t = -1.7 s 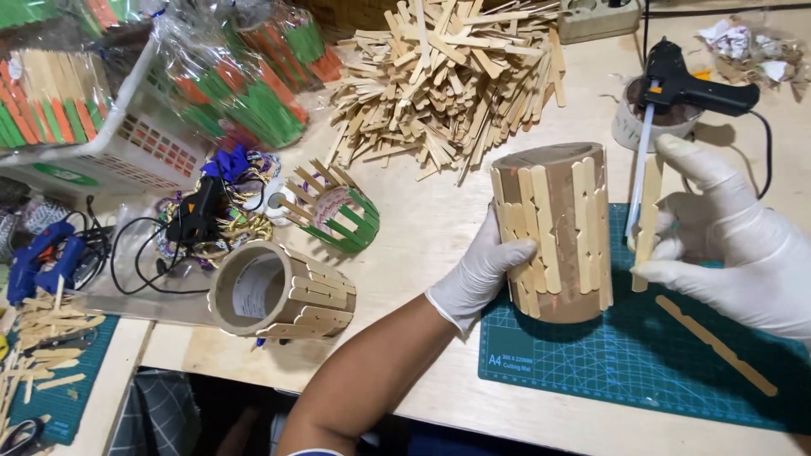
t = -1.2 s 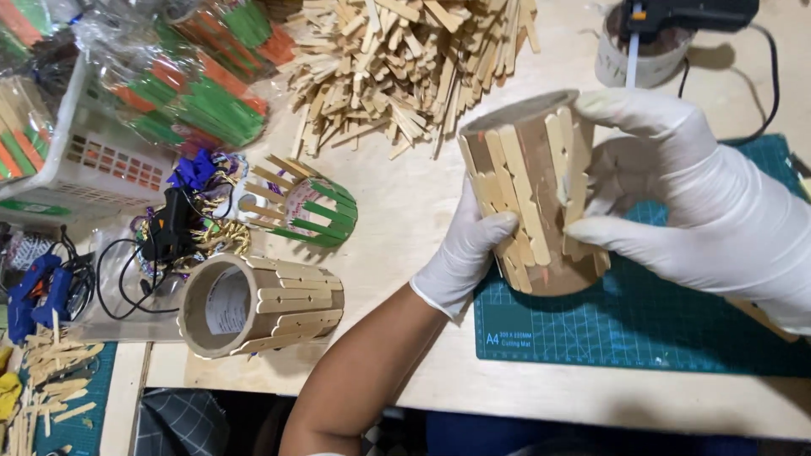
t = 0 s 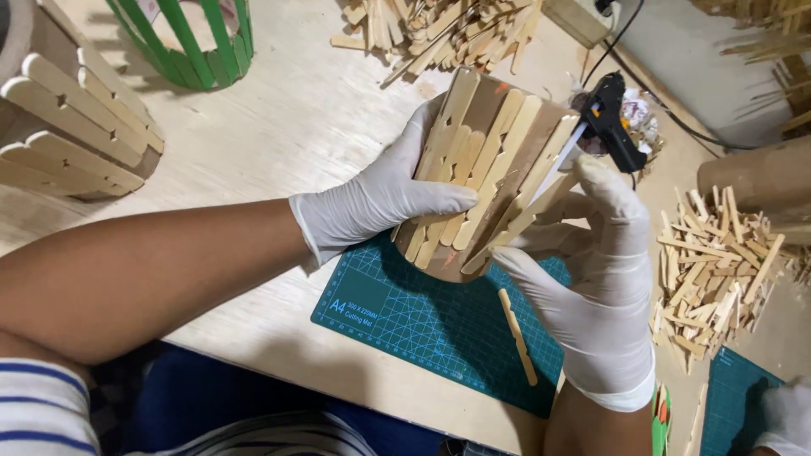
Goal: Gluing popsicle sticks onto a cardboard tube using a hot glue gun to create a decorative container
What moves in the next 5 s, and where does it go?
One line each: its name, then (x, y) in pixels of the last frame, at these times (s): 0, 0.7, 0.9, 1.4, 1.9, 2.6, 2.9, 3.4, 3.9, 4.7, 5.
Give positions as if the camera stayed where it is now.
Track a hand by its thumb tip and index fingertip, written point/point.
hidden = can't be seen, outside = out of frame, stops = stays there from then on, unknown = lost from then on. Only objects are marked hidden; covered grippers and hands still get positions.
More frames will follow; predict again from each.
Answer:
cardboard tube covered with popsicle sticks: (484, 175) (491, 182) (493, 183) (493, 183) (492, 182) (495, 179) (502, 183) (482, 195) (498, 181) stops
notched wooden popsicle stick: (520, 222) (522, 223) (521, 222) (516, 223) (512, 222) (511, 223) (514, 226) (498, 233) (507, 224) (507, 223) (498, 227)
left hand: (472, 197)/(454, 97) (476, 215)/(453, 103) (479, 216)/(461, 104) (478, 215)/(459, 105) (476, 213)/(458, 106) (480, 210)/(464, 101) (484, 204)/(480, 105) (480, 234)/(464, 113) (482, 233)/(467, 95) (482, 232)/(463, 89) (481, 225)/(461, 91)
right hand: (493, 260)/(580, 172) (487, 248)/(558, 168) (489, 248)/(554, 165) (489, 253)/(549, 166) (485, 259)/(543, 169) (479, 257)/(540, 172) (493, 258)/(547, 172) (472, 244)/(537, 173) (469, 252)/(532, 173) (475, 243)/(537, 163) (441, 276)/(540, 167)

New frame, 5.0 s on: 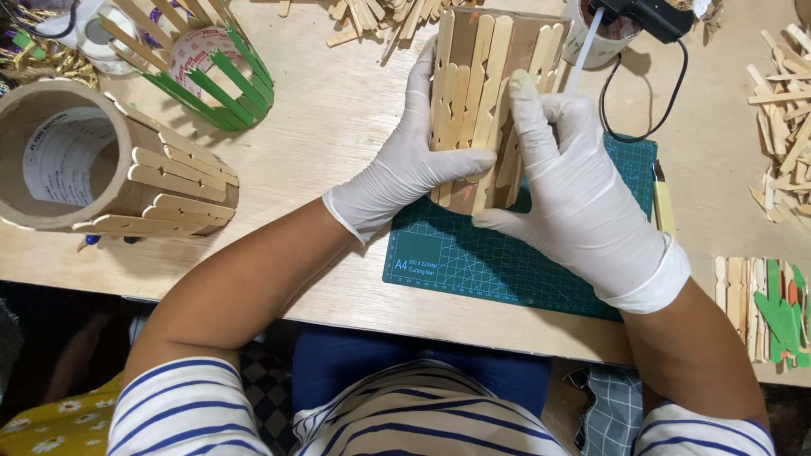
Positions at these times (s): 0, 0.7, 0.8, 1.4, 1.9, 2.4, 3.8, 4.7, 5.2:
black hot glue gun: (637, 15) (637, 15) (637, 15) outside outside (710, 25) (603, 168) (605, 187) (588, 185)
left hand: (492, 158)/(441, 41) (492, 164)/(433, 40) (491, 161)/(435, 39) (488, 163)/(439, 37) (485, 167)/(439, 38) (486, 168)/(443, 38) (510, 181)/(446, 54) (490, 172)/(439, 37) (492, 171)/(444, 42)
right hand: (481, 218)/(517, 84) (498, 212)/(519, 80) (548, 159)/(550, 61) (650, 47)/outside (651, 38)/outside (691, 101)/(704, 5) (495, 192)/(542, 146) (546, 202)/(548, 225) (545, 205)/(549, 233)

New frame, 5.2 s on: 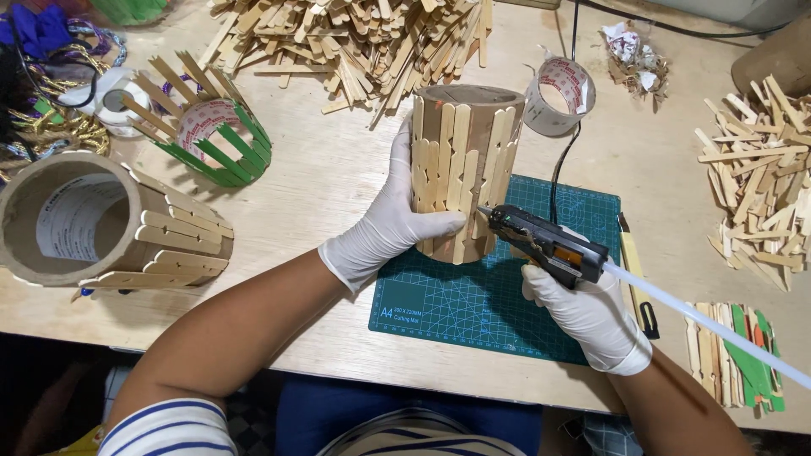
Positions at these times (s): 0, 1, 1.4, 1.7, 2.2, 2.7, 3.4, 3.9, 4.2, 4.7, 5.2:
notched wooden popsicle stick: (562, 302) (562, 302) (562, 302) (562, 302) (562, 302) (562, 302) (562, 302) (561, 303) (529, 295) (493, 274) (502, 215)
black hot glue gun: (547, 243) (547, 244) (545, 243) (543, 246) (537, 251) (627, 176) (571, 77) (580, 80) stops
left hand: (467, 227)/(422, 116) (469, 231)/(425, 117) (471, 231)/(425, 117) (470, 230)/(423, 114) (468, 226)/(416, 111) (461, 211)/(423, 114) (459, 213)/(414, 113) (466, 224)/(421, 117) (471, 230)/(426, 117) stops
right hand: (517, 257)/(522, 283) (512, 256)/(518, 268) (512, 255)/(519, 262) (512, 254)/(519, 257) (518, 260)/(528, 257) (607, 220)/(601, 184) (613, 135)/(608, 100) (540, 285)/(533, 258) (535, 295)/(517, 272) (519, 254)/(517, 235) (501, 184)/(512, 148)

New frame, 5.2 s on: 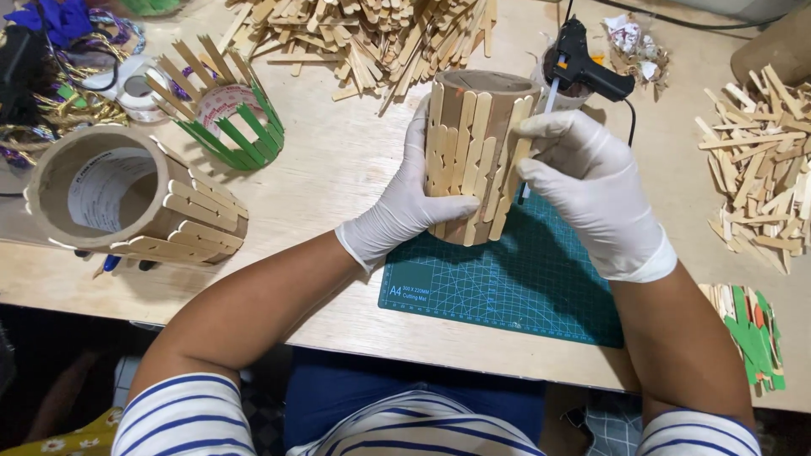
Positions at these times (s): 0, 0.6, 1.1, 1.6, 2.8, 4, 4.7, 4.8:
notched wooden popsicle stick: (509, 187) (501, 190) (494, 188) (491, 189) (488, 189) (485, 189) stops
right hand: (508, 162)/(519, 128) (515, 168)/(520, 143) (504, 170)/(513, 132) (501, 163)/(513, 130) (486, 227)/(500, 178) (475, 232)/(489, 186) (474, 223)/(494, 183) (473, 223)/(493, 183)

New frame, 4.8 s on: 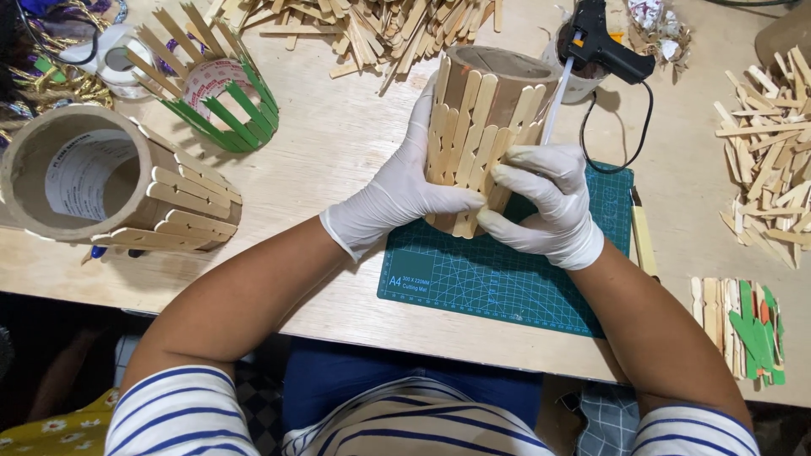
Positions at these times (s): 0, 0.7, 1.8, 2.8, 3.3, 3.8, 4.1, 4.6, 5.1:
cardboard tube covered with popsicle sticks: (484, 139) (485, 139) (489, 146) (496, 148) (498, 153) (498, 150) (499, 153) (496, 152) (503, 154)
notched wooden popsicle stick: (489, 181) (486, 184) (485, 192) (486, 199) (489, 205) (488, 201) (488, 203) (485, 203) hidden
left hand: (483, 198)/(440, 72) (483, 193)/(444, 80) (487, 203)/(451, 79) (485, 212)/(454, 78) (488, 217)/(461, 81) (485, 213)/(459, 79) (486, 215)/(457, 79) (483, 214)/(461, 82) (485, 225)/(460, 87)
right hand: (477, 212)/(501, 171) (506, 185)/(514, 150) (515, 164)/(556, 133) (526, 167)/(547, 156) (565, 175)/(562, 174) (529, 168)/(543, 154) (525, 188)/(537, 185) (658, 123)/(671, 124) (593, 151)/(618, 113)

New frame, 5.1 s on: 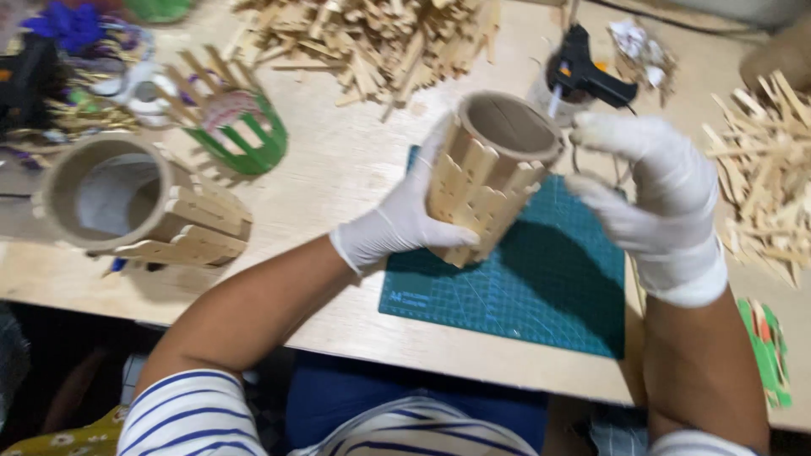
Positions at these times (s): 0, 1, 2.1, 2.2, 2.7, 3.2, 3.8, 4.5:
cardboard tube covered with popsicle sticks: (490, 177) (495, 187) (496, 191) (495, 189) (498, 193) stops
left hand: (474, 242)/(451, 117) (481, 254)/(463, 121) (479, 256)/(461, 127) (478, 254)/(460, 126) (479, 262)/(465, 132) (480, 264)/(466, 134) (481, 267)/(473, 138) (480, 262)/(470, 132)
right hand: (571, 174)/(591, 140) (542, 205)/(553, 187) (588, 176)/(581, 176) (582, 187)/(575, 172) (573, 192)/(585, 185) (582, 169)/(586, 173) (579, 177)/(584, 176) (786, 144)/(783, 152)

